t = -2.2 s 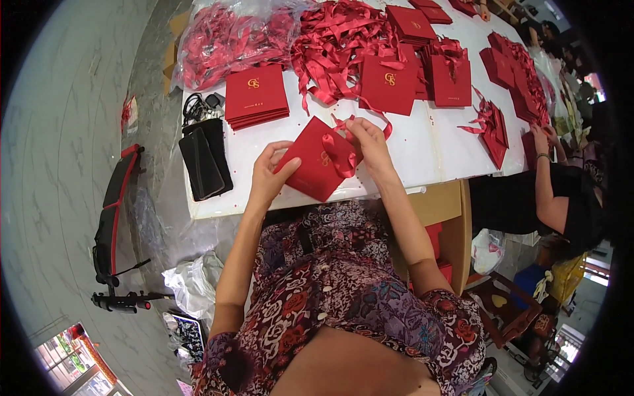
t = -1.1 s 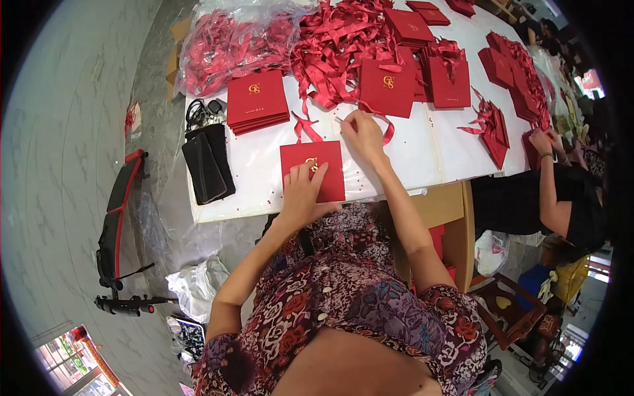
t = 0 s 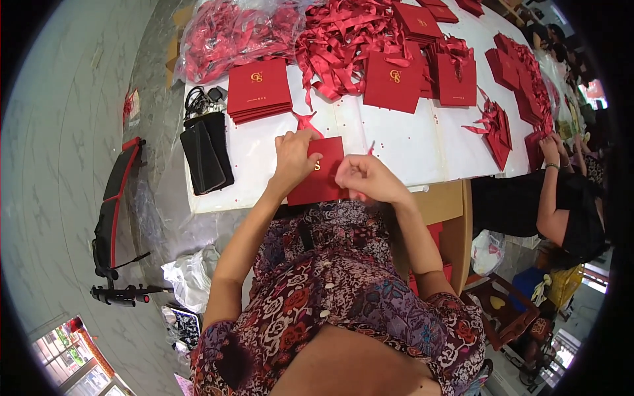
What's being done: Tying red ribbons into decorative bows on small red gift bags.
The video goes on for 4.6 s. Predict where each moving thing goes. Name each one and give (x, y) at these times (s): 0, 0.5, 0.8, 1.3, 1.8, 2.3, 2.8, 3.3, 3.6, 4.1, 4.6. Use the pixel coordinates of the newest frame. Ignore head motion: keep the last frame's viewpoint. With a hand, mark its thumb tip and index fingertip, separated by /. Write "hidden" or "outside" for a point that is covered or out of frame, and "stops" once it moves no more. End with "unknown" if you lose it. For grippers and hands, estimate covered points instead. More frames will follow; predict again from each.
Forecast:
red gift bag with gold logo: (315, 171) (318, 173) (319, 175) (319, 178) (319, 179) (310, 171) (319, 180) (320, 173) (303, 163) (316, 167) (321, 172)
red satin ribbon: (365, 164) (356, 193) (364, 185) (355, 188) (350, 182) (332, 150) (326, 136) (325, 150) (315, 145) (321, 163) (322, 162)
left hand: (321, 156)/(316, 138) (321, 158)/(324, 145) (321, 156)/(323, 145) (327, 161)/(328, 152) (336, 164)/(331, 158) (317, 146)/(310, 138) (324, 160)/(316, 144) (323, 146)/(328, 155) (313, 145)/(311, 145) (298, 158)/(290, 146) (301, 166)/(296, 149)
right hand: (339, 176)/(342, 179) (332, 152)/(338, 153) (329, 152)/(336, 151) (337, 149)/(337, 149) (336, 130)/(338, 135) (341, 167)/(349, 163) (331, 138)/(336, 140) (317, 185)/(313, 184) (329, 163)/(325, 160) (329, 140)/(325, 141) (310, 161)/(315, 160)

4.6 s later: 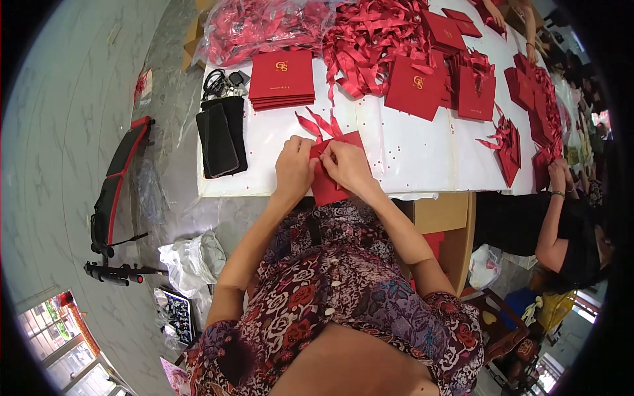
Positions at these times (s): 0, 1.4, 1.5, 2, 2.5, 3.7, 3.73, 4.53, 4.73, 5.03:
red gift bag with gold logo: (335, 168) (342, 174) (342, 176) (340, 175) (331, 175) (335, 173) (336, 172) (351, 123) (364, 107) (423, 82)
red satin ribbon: (338, 158) (343, 176) (337, 178) (343, 181) (335, 180) (337, 167) (338, 166) (349, 92) (362, 76) (426, 59)
left hand: (315, 160)/(312, 142) (327, 154)/(323, 148) (328, 157)/(325, 150) (332, 159)/(339, 155) (333, 151)/(331, 144) (330, 131)/(328, 125) (329, 132)/(326, 123) (344, 124)/(329, 101) (358, 112)/(339, 88) (349, 136)/(341, 115)
right hand: (325, 156)/(330, 156) (335, 148)/(340, 147) (335, 147)/(338, 147) (340, 153)/(336, 153) (334, 129)/(331, 133) (346, 123)/(345, 125) (349, 122)/(348, 124) (391, 117)/(389, 109) (387, 129)/(382, 121) (435, 101)/(438, 100)

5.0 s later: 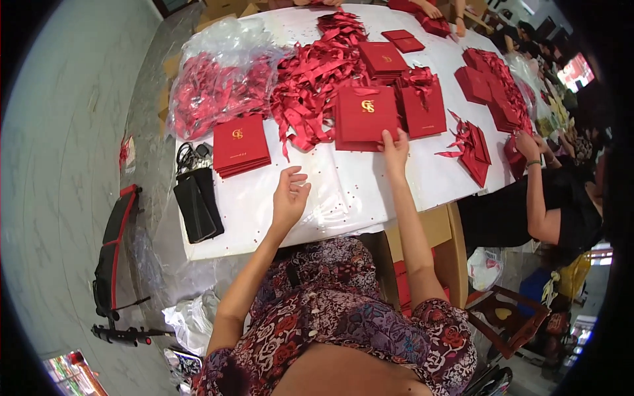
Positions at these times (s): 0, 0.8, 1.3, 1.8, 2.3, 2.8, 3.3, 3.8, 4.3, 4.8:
red gift bag with gold logo: (240, 142) (240, 148) (281, 207) (274, 220) (280, 224) (286, 225) (290, 228) (284, 230) (290, 224) (280, 217)
red satin ribbon: hidden (301, 147) (324, 183) (336, 183) (336, 185) (329, 185) (326, 188) (315, 182) (313, 194) (309, 204)
left hand: (308, 185)/(297, 168) (254, 175)/(255, 152) (293, 232)/(300, 216) (293, 246)/(293, 228) (286, 214)/(273, 192) (294, 209)/(287, 196) (294, 210)/(292, 202) (290, 211)/(290, 203) (307, 216)/(302, 211) (287, 197)/(278, 194)
right hand: (384, 130)/(388, 127) (307, 152)/(306, 142) (342, 180)/(337, 173) (303, 203)/(304, 196) (307, 201)/(310, 198) (298, 202)/(301, 200) (299, 203)/(303, 202) (297, 203)/(304, 200) (299, 192)/(302, 194) (328, 212)/(331, 207)

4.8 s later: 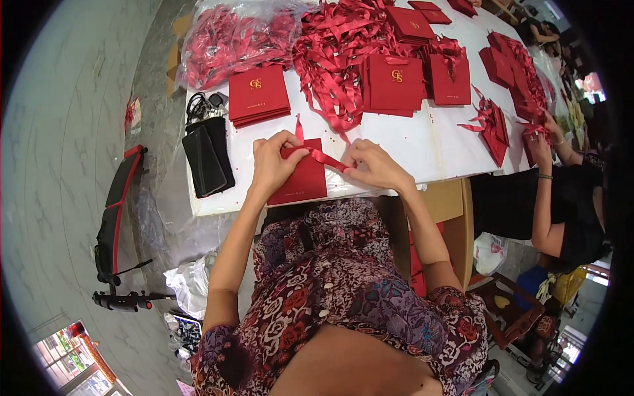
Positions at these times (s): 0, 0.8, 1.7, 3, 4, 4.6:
red gift bag with gold logo: (296, 172) (306, 166) (320, 172) (323, 175) (318, 185) (312, 185)
red satin ribbon: (329, 160) (331, 154) (354, 147) (340, 144) (333, 186) (318, 170)
left hand: (306, 151)/(296, 148) (311, 171)/(314, 173) (309, 165)/(300, 141) (304, 163)/(306, 158) (312, 166)/(310, 161) (294, 150)/(287, 147)
right hand: (349, 171)/(352, 166) (353, 137)/(359, 131) (319, 156)/(323, 153) (312, 163)/(319, 161) (312, 156)/(314, 162) (321, 128)/(328, 130)

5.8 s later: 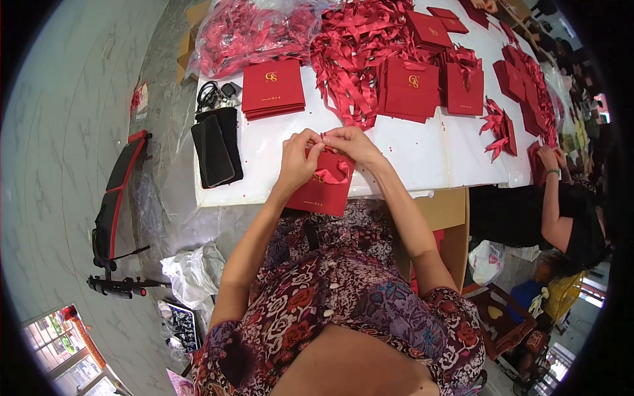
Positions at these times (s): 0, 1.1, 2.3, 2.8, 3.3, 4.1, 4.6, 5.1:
red gift bag with gold logo: (320, 182) (305, 147) (313, 167) stops
red satin ribbon: (332, 177) (322, 151) (298, 124) (297, 122) (297, 122) (297, 122) (295, 128) (298, 128)
red satin ribbon: hidden hidden (357, 120) (344, 132) (350, 141) (397, 168) (402, 180) (408, 199)
tangled pile of red ribbons: (354, 59) (354, 59) (354, 59) (354, 59) (354, 59) (357, 77) (356, 78) (352, 68)
left hand: (320, 144)/(317, 142) (293, 155)/(286, 140) (331, 174)/(328, 156) (341, 126)/(334, 122) (350, 137)/(349, 138) (323, 159)/(315, 138) (368, 158)/(383, 148) (327, 116)/(333, 102)
right hand: (324, 138)/(321, 142) (345, 105)/(339, 108) (358, 127)/(365, 125) (344, 148)/(350, 144) (355, 124)/(349, 125) (417, 185)/(417, 188) (462, 160)/(451, 156) (383, 168)/(385, 170)

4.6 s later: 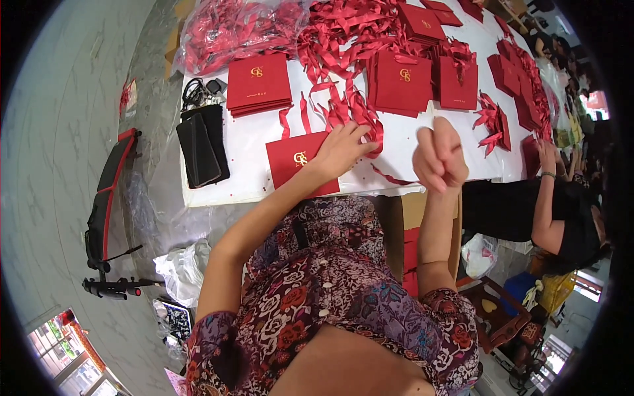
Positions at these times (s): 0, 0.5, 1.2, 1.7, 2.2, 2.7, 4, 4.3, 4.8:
red satin ribbon: (284, 123) (287, 123) (290, 122) (290, 126) hidden hidden (300, 116) stops
red satin ribbon: (394, 179) (401, 197) (391, 191) (365, 185) (338, 180) (336, 179) (334, 149) (323, 149) (337, 135)
tangled pile of red ribbons: (347, 71) (343, 60) (346, 51) stops
left hand: (359, 153)/(374, 143) (316, 110)/(322, 96) (314, 155)/(313, 139) (315, 151)/(315, 142) (319, 157)/(322, 152) (324, 159)/(316, 155) (326, 168)/(325, 161) (305, 161)/(313, 167) (294, 144)/(291, 131)
right hand: (458, 160)/(446, 155) (375, 166)/(377, 167) (323, 150)/(329, 150) (323, 149)/(328, 149) (328, 147)/(330, 148) (325, 131)/(329, 135) (332, 123)/(326, 128) (338, 142)/(346, 129) (311, 152)/(317, 149)

